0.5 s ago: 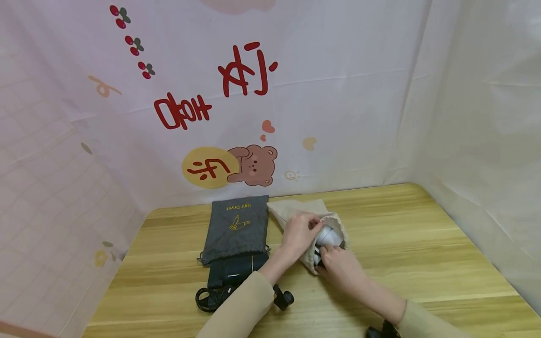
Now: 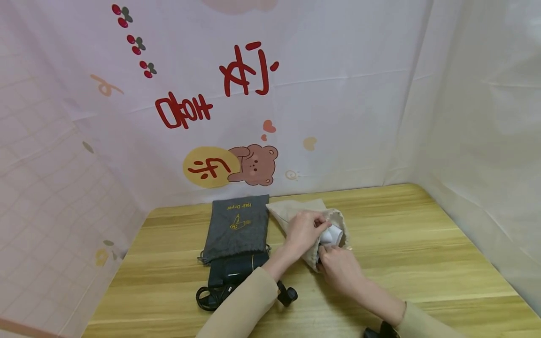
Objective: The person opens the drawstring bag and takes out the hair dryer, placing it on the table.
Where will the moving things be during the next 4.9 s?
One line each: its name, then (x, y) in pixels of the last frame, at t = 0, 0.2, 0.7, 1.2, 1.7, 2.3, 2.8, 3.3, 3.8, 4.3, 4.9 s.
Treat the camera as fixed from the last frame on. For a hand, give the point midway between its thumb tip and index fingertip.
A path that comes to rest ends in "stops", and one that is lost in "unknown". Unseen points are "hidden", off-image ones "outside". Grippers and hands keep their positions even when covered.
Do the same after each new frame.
left hand: (331, 226) (332, 225) (323, 224) (326, 244) (321, 252) (312, 245) (310, 235) (311, 251) (304, 237) (302, 232) (302, 227)
right hand: (325, 263) (327, 263) (331, 269) (336, 265) (331, 265) (332, 266) (335, 264) (332, 260) (337, 264) (340, 258) (348, 260)

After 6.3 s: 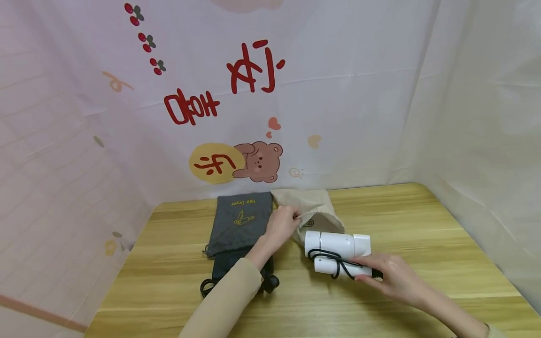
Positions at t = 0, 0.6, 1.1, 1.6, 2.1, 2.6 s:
white hair dryer with black cord: (336, 253) (329, 258) (325, 263) (326, 265) (325, 268) (326, 269)
left hand: (302, 221) (302, 229) (302, 234) (304, 239) (303, 247) (301, 250)
right hand: (353, 272) (347, 277) (346, 281) (349, 284) (351, 288) (350, 291)

